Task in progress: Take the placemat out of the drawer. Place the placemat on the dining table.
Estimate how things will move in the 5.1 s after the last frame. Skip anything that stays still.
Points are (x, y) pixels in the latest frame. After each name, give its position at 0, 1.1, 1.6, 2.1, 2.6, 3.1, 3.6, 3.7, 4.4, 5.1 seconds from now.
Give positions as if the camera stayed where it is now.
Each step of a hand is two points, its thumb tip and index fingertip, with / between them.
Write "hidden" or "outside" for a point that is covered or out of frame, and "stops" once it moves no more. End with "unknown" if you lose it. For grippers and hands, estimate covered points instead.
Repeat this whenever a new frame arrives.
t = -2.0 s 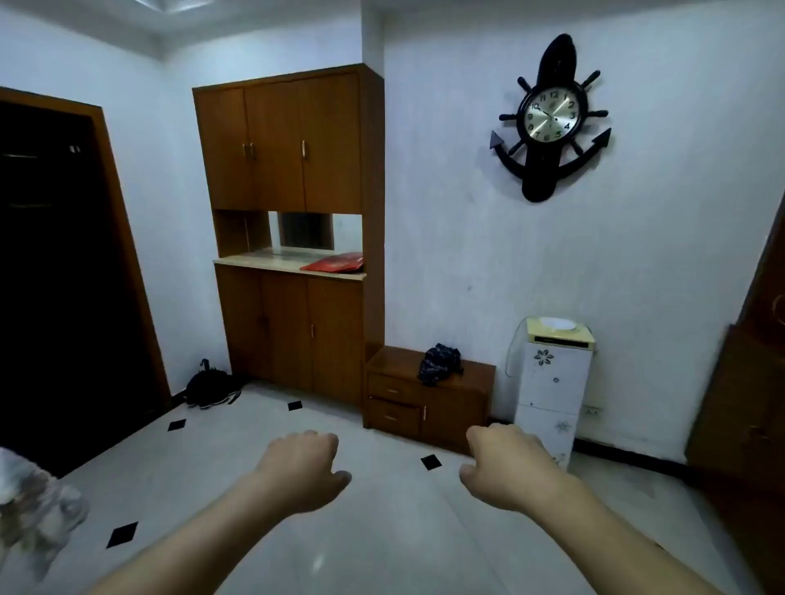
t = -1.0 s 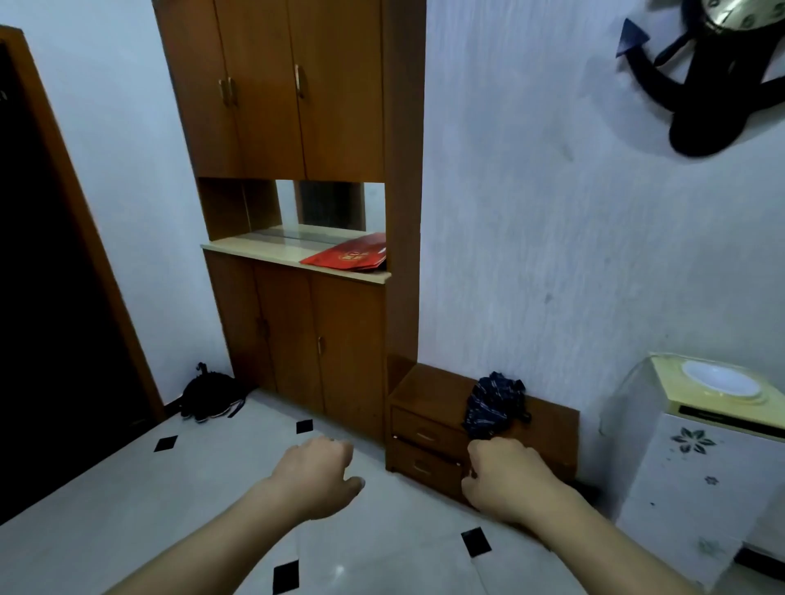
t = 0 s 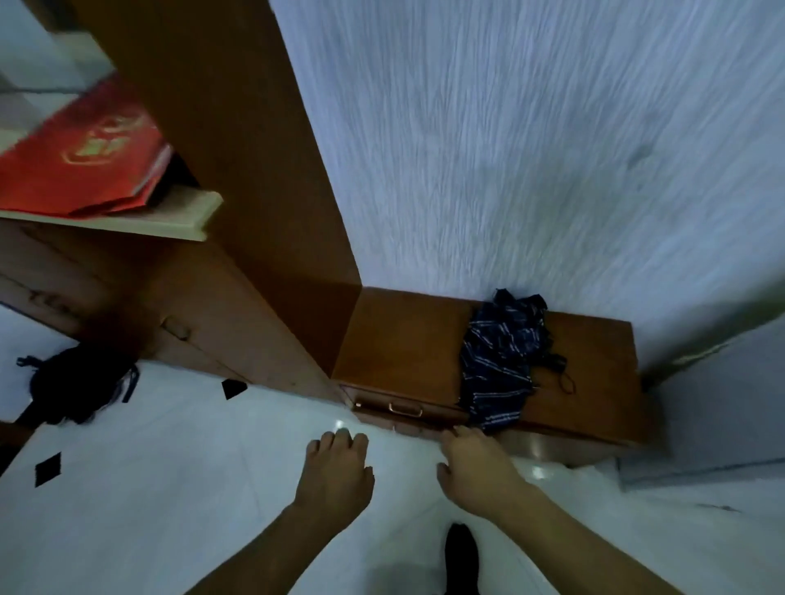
wooden drawer with metal handle: (405, 406) (406, 410) (396, 450) stops
pink floral placemat: hidden hidden (397, 418) (398, 417) (399, 418) (399, 415) (389, 420) (387, 424) (330, 397) outside
left hand: (372, 464)/(363, 441) (387, 442)/(395, 420) (376, 496)/(380, 480) (374, 440)/(354, 429) (372, 436)/(351, 422) (367, 423)/(364, 427) (341, 425)/(341, 430) (340, 427)/(338, 432) (249, 442)/(247, 441) outside
right hand: (439, 459)/(441, 445) (399, 442)/(403, 419) (378, 490)/(385, 485) (411, 438)/(430, 440) (415, 446)/(427, 452) (416, 450)/(424, 456) (425, 446)/(425, 451) (429, 442)/(430, 447) (403, 424)/(410, 429) outside

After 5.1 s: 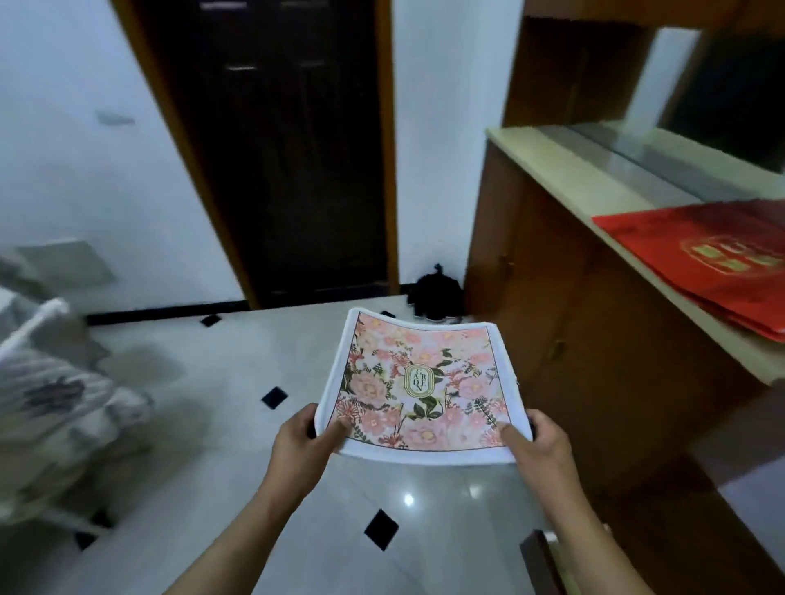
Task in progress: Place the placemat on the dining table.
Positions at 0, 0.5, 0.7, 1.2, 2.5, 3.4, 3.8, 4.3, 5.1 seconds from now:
pink floral placemat: (421, 384) outside outside outside outside outside outside outside outside
left hand: (345, 424)/(342, 430) outside outside outside outside outside outside outside outside
right hand: (501, 428)/(502, 424) (136, 365)/(135, 361) (42, 356)/(40, 351) outside outside outside outside outside outside

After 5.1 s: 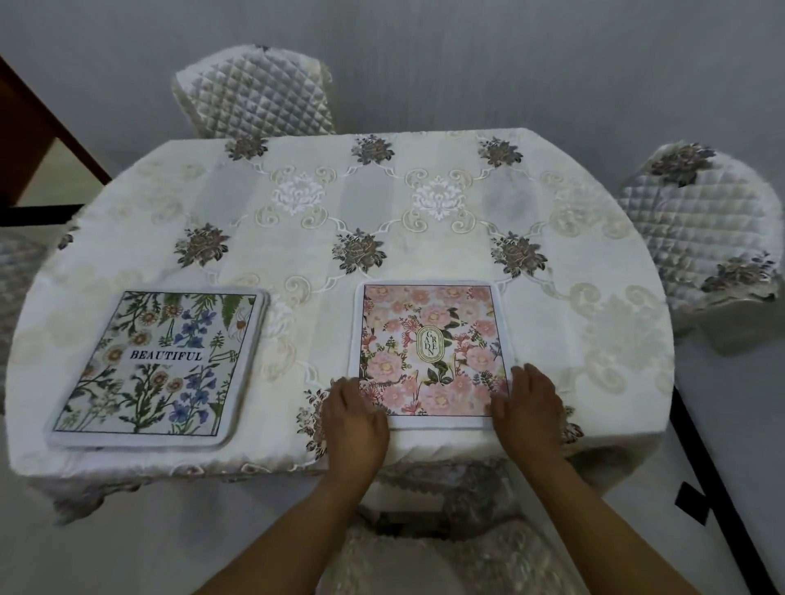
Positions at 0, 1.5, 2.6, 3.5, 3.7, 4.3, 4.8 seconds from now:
wildflower placemat printed BEAUTIFUL: (166, 361) (166, 361) (166, 361) (167, 361) (161, 361) (200, 339) (484, 585)
left hand: (377, 414)/(357, 387) (415, 298)/(411, 276) (343, 426)/(336, 378) (42, 422)/(37, 424) (30, 410)/(33, 414) (31, 366)/(16, 385) outside
right hand: (500, 393)/(516, 380) (434, 302)/(434, 276) (466, 401)/(480, 379) (205, 410)/(209, 413) (189, 400)/(197, 418) (243, 414)/(244, 433) outside

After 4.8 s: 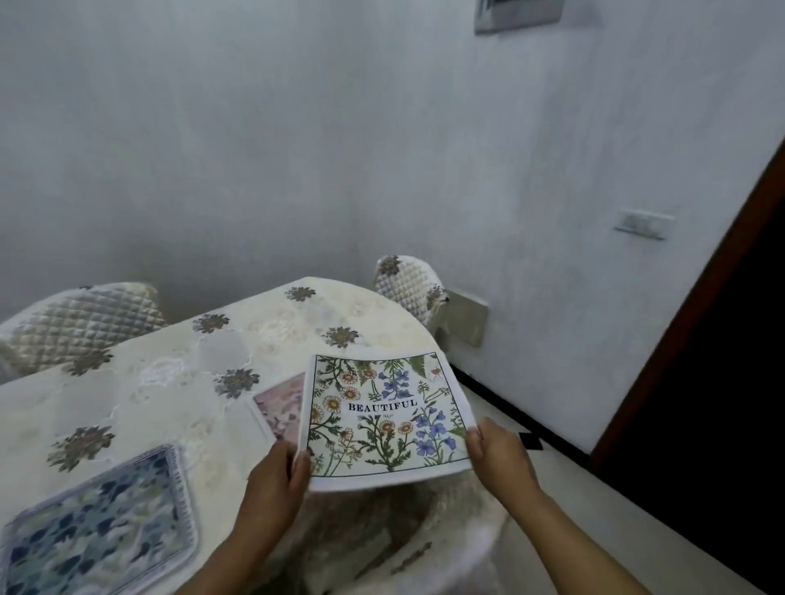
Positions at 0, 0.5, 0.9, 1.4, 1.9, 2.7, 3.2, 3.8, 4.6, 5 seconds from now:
wildflower placemat printed BEAUTIFUL: (383, 413) (539, 392) (568, 334) (522, 294) (439, 281) (346, 288) (351, 312) (350, 331) (349, 337) (351, 347)
left hand: (307, 455)/(300, 470) (493, 426)/(492, 435) (536, 351)/(536, 357) (509, 304)/(510, 308) (455, 288)/(458, 292) (381, 279)/(388, 278) (389, 293)/(397, 292) (387, 310)/(384, 317) (360, 309)/(350, 319) (334, 323)/(321, 333)
right hand: (472, 428)/(479, 443) (657, 409)/(660, 425) (657, 343)/(664, 354) (586, 287)/(593, 295) (485, 256)/(491, 261) (369, 251)/(374, 252) (355, 271)/(359, 271) (360, 291)/(348, 295) (349, 300)/(334, 305) (331, 315)/(316, 323)

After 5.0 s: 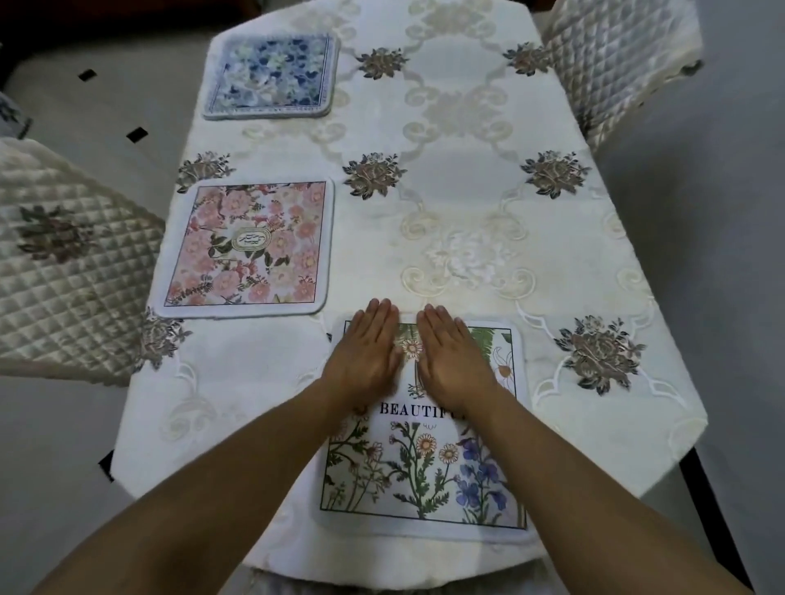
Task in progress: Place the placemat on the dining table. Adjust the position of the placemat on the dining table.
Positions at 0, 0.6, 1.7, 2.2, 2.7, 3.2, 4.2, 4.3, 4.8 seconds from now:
wildflower placemat printed BEAUTIFUL: (423, 417) (426, 418) (420, 366) stops
left hand: (398, 346)/(391, 311) (349, 476)/(333, 430) outside outside outside outside outside outside outside
right hand: (420, 349)/(423, 312) (502, 490)/(514, 446) outside outside outside outside outside outside outside/(66, 2)

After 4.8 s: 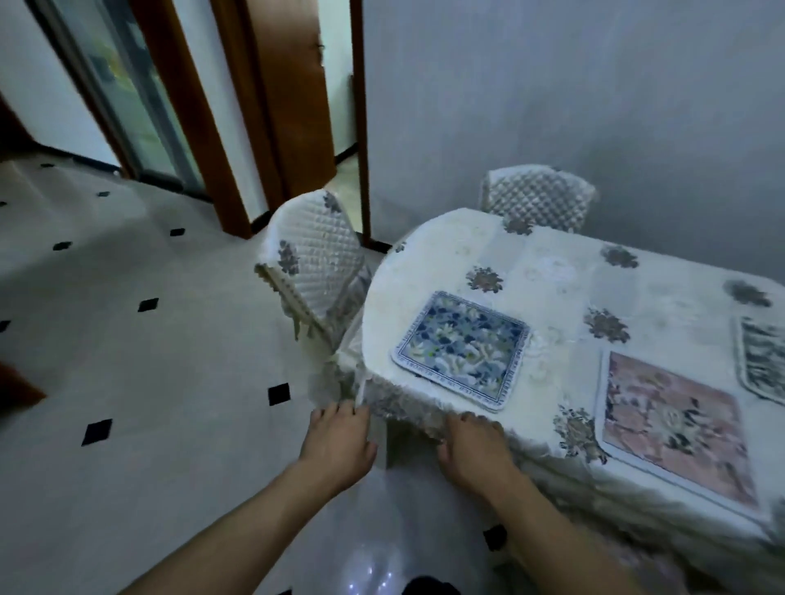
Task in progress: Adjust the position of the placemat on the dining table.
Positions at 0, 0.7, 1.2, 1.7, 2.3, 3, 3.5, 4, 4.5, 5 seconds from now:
blue floral placemat with lettered border: (464, 346) (462, 347) (461, 348) (419, 293) (269, 229) (248, 183) (290, 161) (358, 154) (420, 149) (476, 167)
left hand: (375, 437)/(365, 415) (408, 338)/(404, 334) (409, 329)/(404, 330) (359, 276)/(359, 279) (195, 219)/(192, 224) (190, 171)/(187, 173) (241, 137)/(237, 138) (326, 122)/(322, 123) (401, 119)/(397, 118) (486, 130)/(484, 130)
right hand: (443, 445)/(449, 428) (501, 372)/(509, 371) (511, 363)/(515, 371) (467, 295)/(468, 302) (300, 220)/(301, 227) (271, 170)/(271, 173) (297, 153)/(294, 157) (355, 150)/(350, 152) (408, 145)/(402, 143) (444, 167)/(437, 164)

